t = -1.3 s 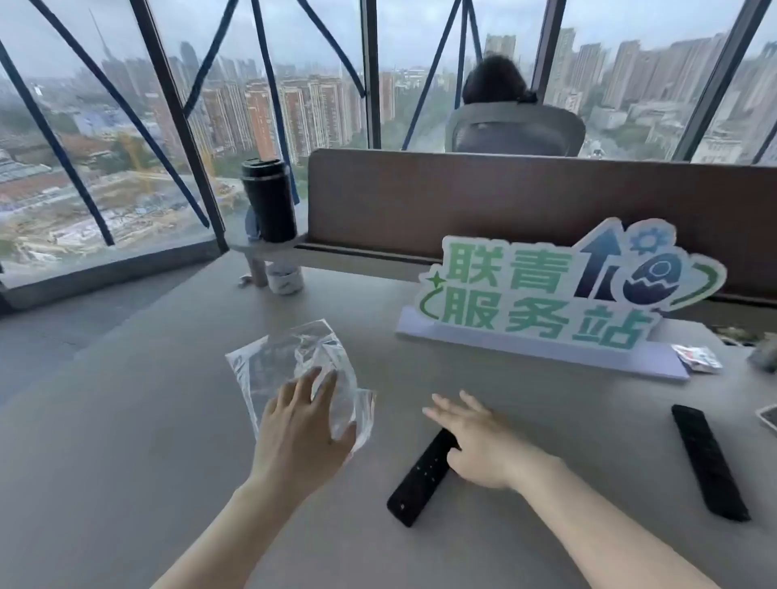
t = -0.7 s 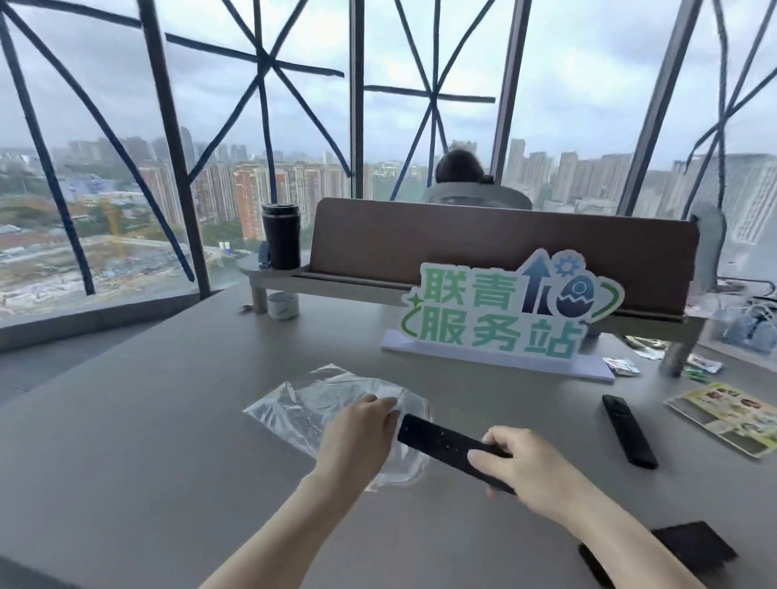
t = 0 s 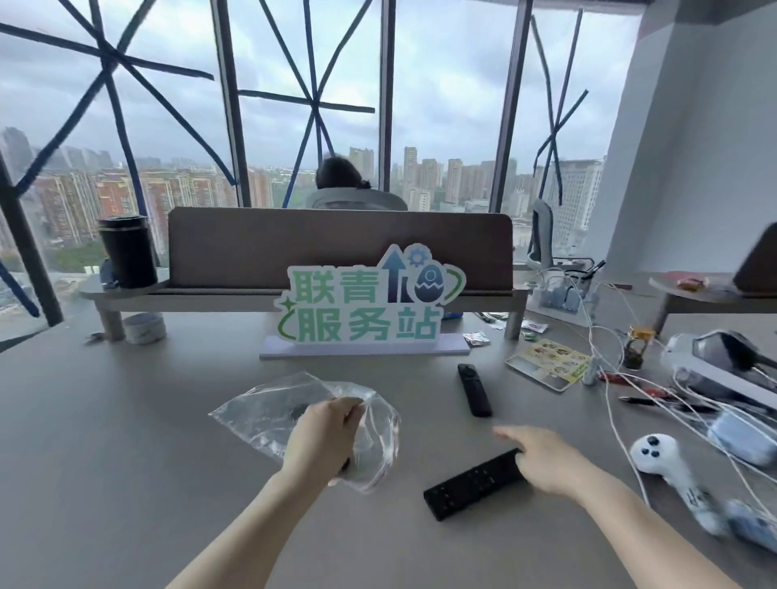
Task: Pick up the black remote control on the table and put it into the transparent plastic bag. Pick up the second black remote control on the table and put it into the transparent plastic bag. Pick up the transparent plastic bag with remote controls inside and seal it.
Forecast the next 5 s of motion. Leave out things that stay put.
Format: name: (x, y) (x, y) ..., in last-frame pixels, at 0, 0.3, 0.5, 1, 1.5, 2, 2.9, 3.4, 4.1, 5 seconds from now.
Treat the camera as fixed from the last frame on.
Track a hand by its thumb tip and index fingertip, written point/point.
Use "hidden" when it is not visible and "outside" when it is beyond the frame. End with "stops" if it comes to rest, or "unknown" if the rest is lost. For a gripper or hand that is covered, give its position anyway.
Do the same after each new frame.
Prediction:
transparent plastic zip bag: (310, 427) (310, 433) (314, 433) (332, 436) (331, 432) (329, 432) (330, 443) (404, 382) (457, 412) (419, 410)
wide black remote control: (480, 483) (468, 478) (469, 473) (386, 442) (377, 445) (377, 445) hidden hidden hidden hidden
slim black remote control: (475, 389) (475, 389) (475, 389) (475, 389) (472, 387) (476, 430) hidden hidden hidden hidden
left hand: (359, 400)/(362, 405) (357, 418)/(363, 423) (367, 414)/(363, 439) (386, 397)/(387, 406) (373, 398)/(364, 421) (379, 387)/(381, 410) (314, 487)/(335, 463) (331, 292)/(328, 287) (404, 305)/(406, 307) (394, 279)/(397, 289)
right hand: (529, 456)/(495, 432) (504, 508)/(508, 482) (493, 508)/(511, 499) (414, 441)/(400, 437) (470, 397)/(489, 404) (507, 425)/(525, 439) (422, 416)/(410, 417) (456, 287)/(450, 293) (426, 289)/(433, 281) (409, 281)/(415, 293)

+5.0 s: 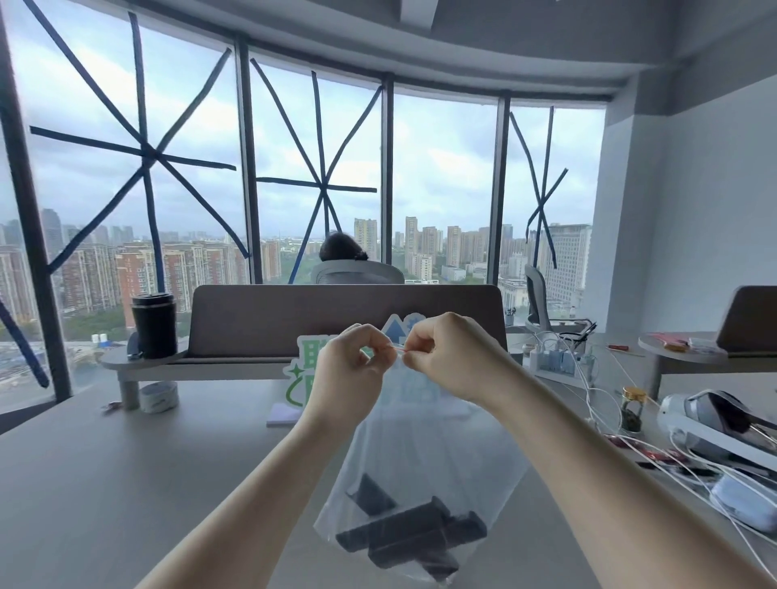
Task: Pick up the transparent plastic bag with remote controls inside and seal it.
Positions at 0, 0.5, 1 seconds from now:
transparent plastic zip bag: (413, 468) (361, 445) (311, 451)
left hand: (390, 351)/(392, 360) (313, 336)/(318, 342) (246, 342)/(246, 348)
right hand: (402, 353)/(408, 363) (423, 364)/(428, 376) (395, 364)/(407, 379)

